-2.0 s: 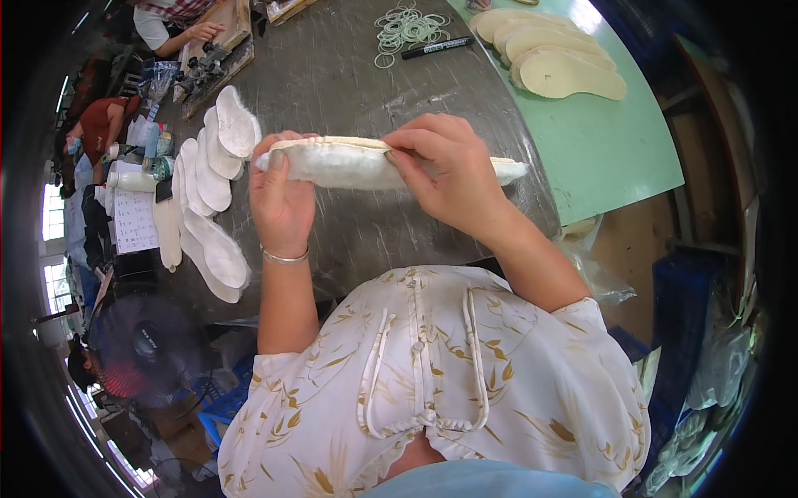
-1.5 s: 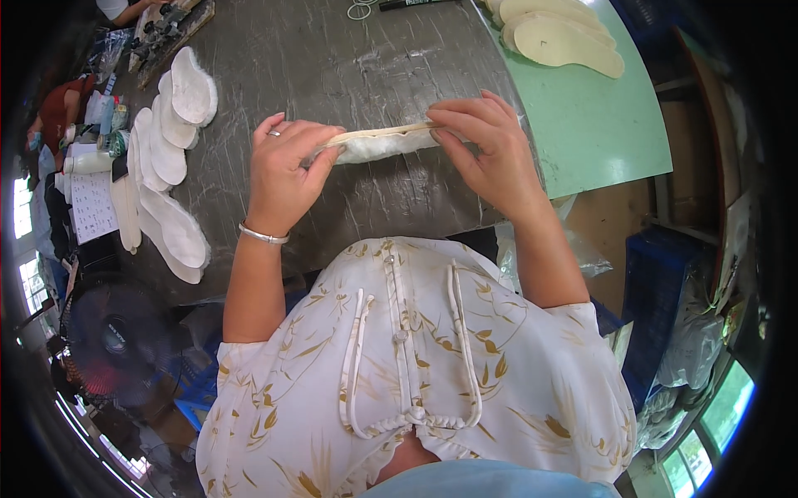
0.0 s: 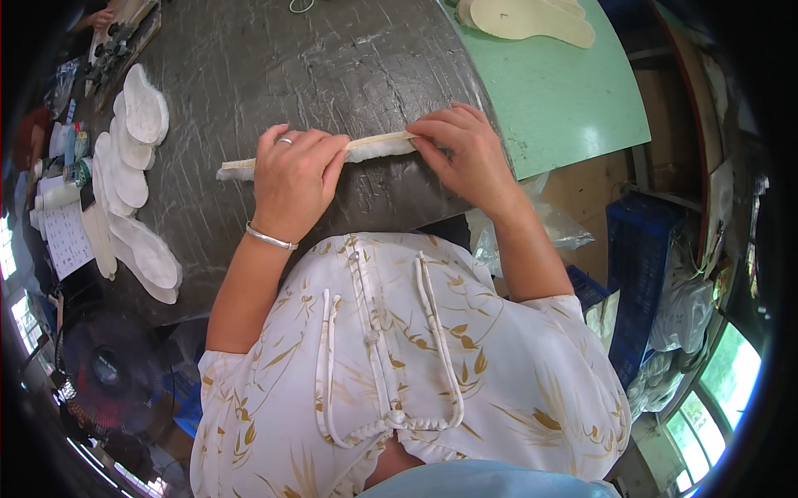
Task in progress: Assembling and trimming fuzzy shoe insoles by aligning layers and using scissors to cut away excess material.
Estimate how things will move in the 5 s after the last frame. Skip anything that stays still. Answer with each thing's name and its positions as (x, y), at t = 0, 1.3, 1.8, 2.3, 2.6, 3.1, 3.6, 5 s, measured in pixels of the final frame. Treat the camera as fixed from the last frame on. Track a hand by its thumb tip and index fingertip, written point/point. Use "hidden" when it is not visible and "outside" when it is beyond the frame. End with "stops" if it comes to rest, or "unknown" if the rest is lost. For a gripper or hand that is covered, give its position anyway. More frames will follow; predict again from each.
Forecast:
fuzzy white insole with beige backing: (362, 149) (208, 149) (164, 159) (195, 169) (196, 171) (211, 159) (219, 163) (274, 141)
left hand: (342, 156)/(342, 143) (175, 155)/(179, 125) (158, 171)/(149, 144) (174, 183)/(169, 150) (150, 201)/(145, 168) (156, 186)/(158, 165) (159, 196)/(165, 179) (285, 147)/(256, 99)
right hand: (418, 143)/(415, 131) (263, 145)/(244, 120) (140, 216)/(100, 202) (211, 185)/(170, 174) (287, 135)/(258, 98) (364, 122)/(351, 91) (375, 118)/(362, 104) (352, 109)/(334, 97)

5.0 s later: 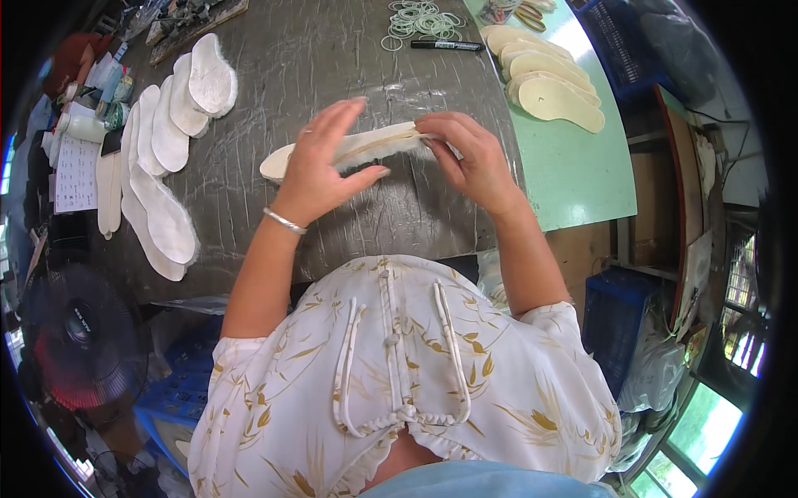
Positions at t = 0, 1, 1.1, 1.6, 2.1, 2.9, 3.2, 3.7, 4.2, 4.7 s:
fuzzy white insole with beige backing: (362, 147) (361, 148) (367, 148) (394, 150) (361, 146) (379, 176) (373, 184) (390, 184) (385, 178) (374, 181)
left hand: (365, 156)/(358, 107) (409, 163)/(421, 142) (413, 167)/(415, 136) (364, 164)/(362, 150) (345, 152)/(357, 148) (326, 213)/(317, 177) (325, 202)/(327, 183) (331, 191)/(330, 190) (320, 188)/(320, 185) (311, 184)/(309, 182)
right hand: (433, 142)/(426, 128) (440, 149)/(431, 149) (444, 150)/(435, 148) (472, 152)/(466, 125) (424, 139)/(406, 105) (439, 165)/(424, 150) (374, 179)/(370, 165) (365, 146)/(367, 144) (332, 156)/(342, 159) (328, 155)/(326, 155)

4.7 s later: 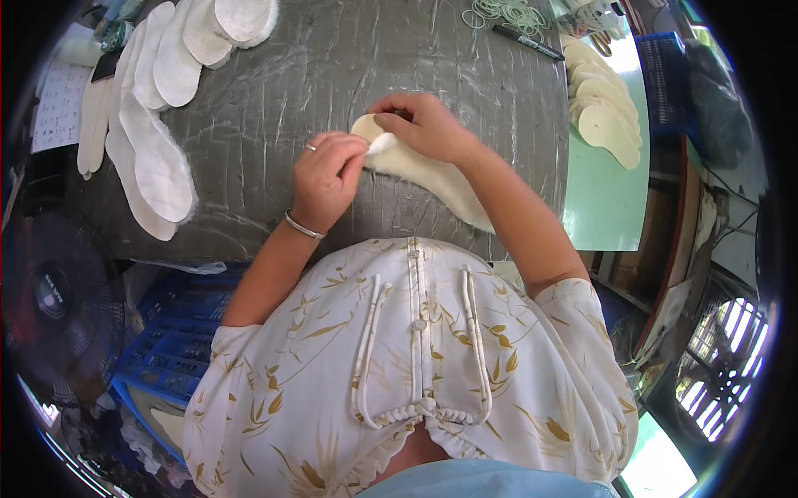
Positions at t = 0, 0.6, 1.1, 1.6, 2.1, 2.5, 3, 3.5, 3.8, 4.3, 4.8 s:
fuzzy white insole with beige backing: (430, 168) (415, 169) (409, 151) (424, 172) (430, 158) (415, 159) (406, 164) (404, 155) (402, 154) (400, 142) (410, 149)
left hand: (358, 153)/(360, 152) (356, 117)/(374, 129) (332, 90)/(342, 98) (380, 125)/(405, 122) (355, 142)/(414, 113) (412, 185)/(417, 143) (409, 192)/(397, 134) (390, 156)/(371, 106) (394, 165)/(370, 111) (378, 142)/(373, 105) (381, 142)/(375, 104)
right hand: (382, 123)/(376, 121) (395, 148)/(384, 141) (427, 229)/(408, 222) (438, 153)/(420, 131) (453, 146)/(440, 56) (463, 156)/(464, 94) (456, 151)/(455, 134) (449, 163)/(460, 146) (455, 154)/(475, 152) (449, 152)/(459, 132) (450, 133)/(467, 102)

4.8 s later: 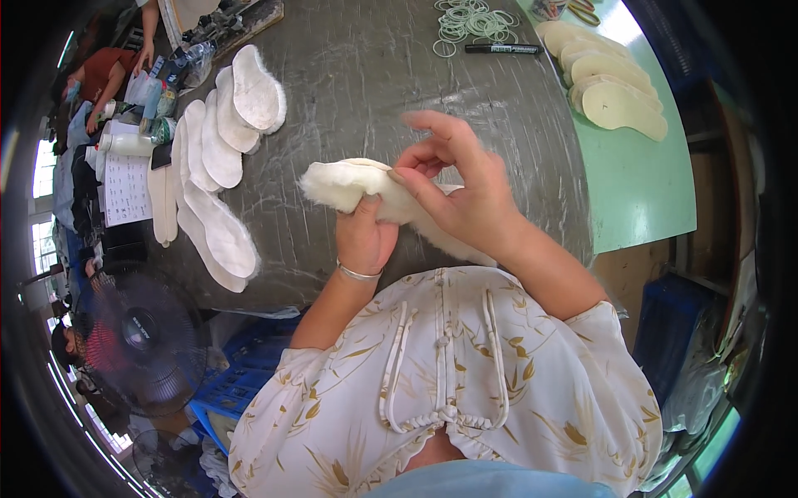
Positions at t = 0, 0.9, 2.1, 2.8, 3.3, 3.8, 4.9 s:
fuzzy white insole with beige backing: (389, 197) (415, 146) (395, 168) (425, 169) (356, 162) (416, 171) (475, 156)
black marker pen: (503, 49) (503, 49) (503, 49) (503, 49) (506, 48) (507, 98) (507, 98)
yellow-handled scissors: (579, 10) (579, 10) (579, 10) (579, 10) (579, 10) (586, 13) (661, 138)
left hand: (373, 195)/(366, 163) (417, 152)/(427, 103) (417, 157)/(425, 114) (441, 115)/(446, 106) (320, 110)/(330, 93) (403, 114)/(407, 107) (484, 100)/(491, 95)
right hand: (404, 177)/(405, 148) (501, 98)/(491, 64) (495, 129)/(494, 114) (479, 123)/(465, 121) (526, 58)/(518, 47) (583, 33)/(587, 26) (640, 143)/(638, 128)

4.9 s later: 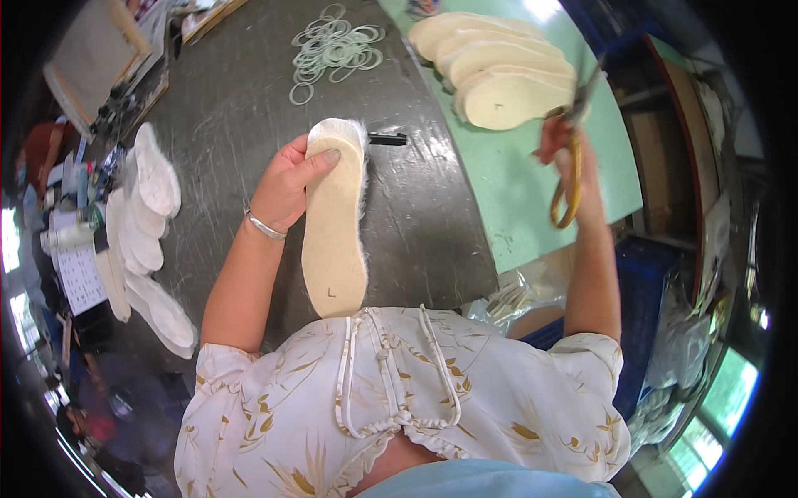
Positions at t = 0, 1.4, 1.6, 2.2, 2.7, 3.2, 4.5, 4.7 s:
fuzzy white insole with beige backing: (334, 218) (479, 266) (478, 268) (483, 272) (483, 272) (493, 274) (507, 270) (501, 267)
yellow-handled scissors: (571, 139) (539, 280) (529, 285) (526, 295) (533, 295) (540, 301) (563, 311) (567, 322)
left hand: (334, 155)/(346, 142) (512, 203)/(523, 178) (510, 203)/(521, 179) (505, 212)/(517, 185) (514, 217)/(527, 194) (535, 226)/(544, 203) (567, 251)/(574, 223) (557, 257)/(570, 222)
right hand: (547, 147)/(547, 126) (489, 282)/(516, 252) (484, 288)/(516, 247) (472, 296)/(508, 255) (489, 292)/(515, 276) (500, 293)/(516, 272) (527, 309)/(540, 288) (529, 321)/(539, 295)

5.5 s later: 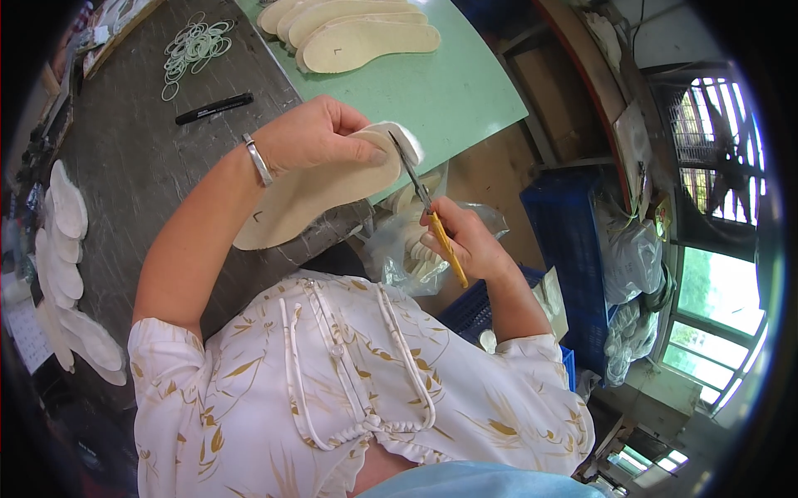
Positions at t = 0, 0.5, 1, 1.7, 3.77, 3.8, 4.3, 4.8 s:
fuzzy white insole with beige backing: (327, 184) (325, 191) (324, 203) (321, 205) (317, 219) stops
yellow-handled scissors: (428, 204) (429, 214) (436, 219) (426, 221) (425, 230) (427, 230) (429, 223) (429, 220)
left hand: (378, 158)/(377, 153) (384, 170)/(380, 163) (379, 178)/(375, 177) (374, 184)/(376, 180) (360, 203)/(354, 201) (360, 204)/(353, 202) (360, 208)/(355, 205) (359, 211)/(349, 208)
right hand: (419, 241)/(433, 224) (422, 242)/(434, 235) (437, 244)/(440, 236) (424, 247)/(427, 235) (425, 251)/(437, 246) (426, 251)/(437, 246) (433, 251)/(437, 234) (434, 248)/(441, 233)

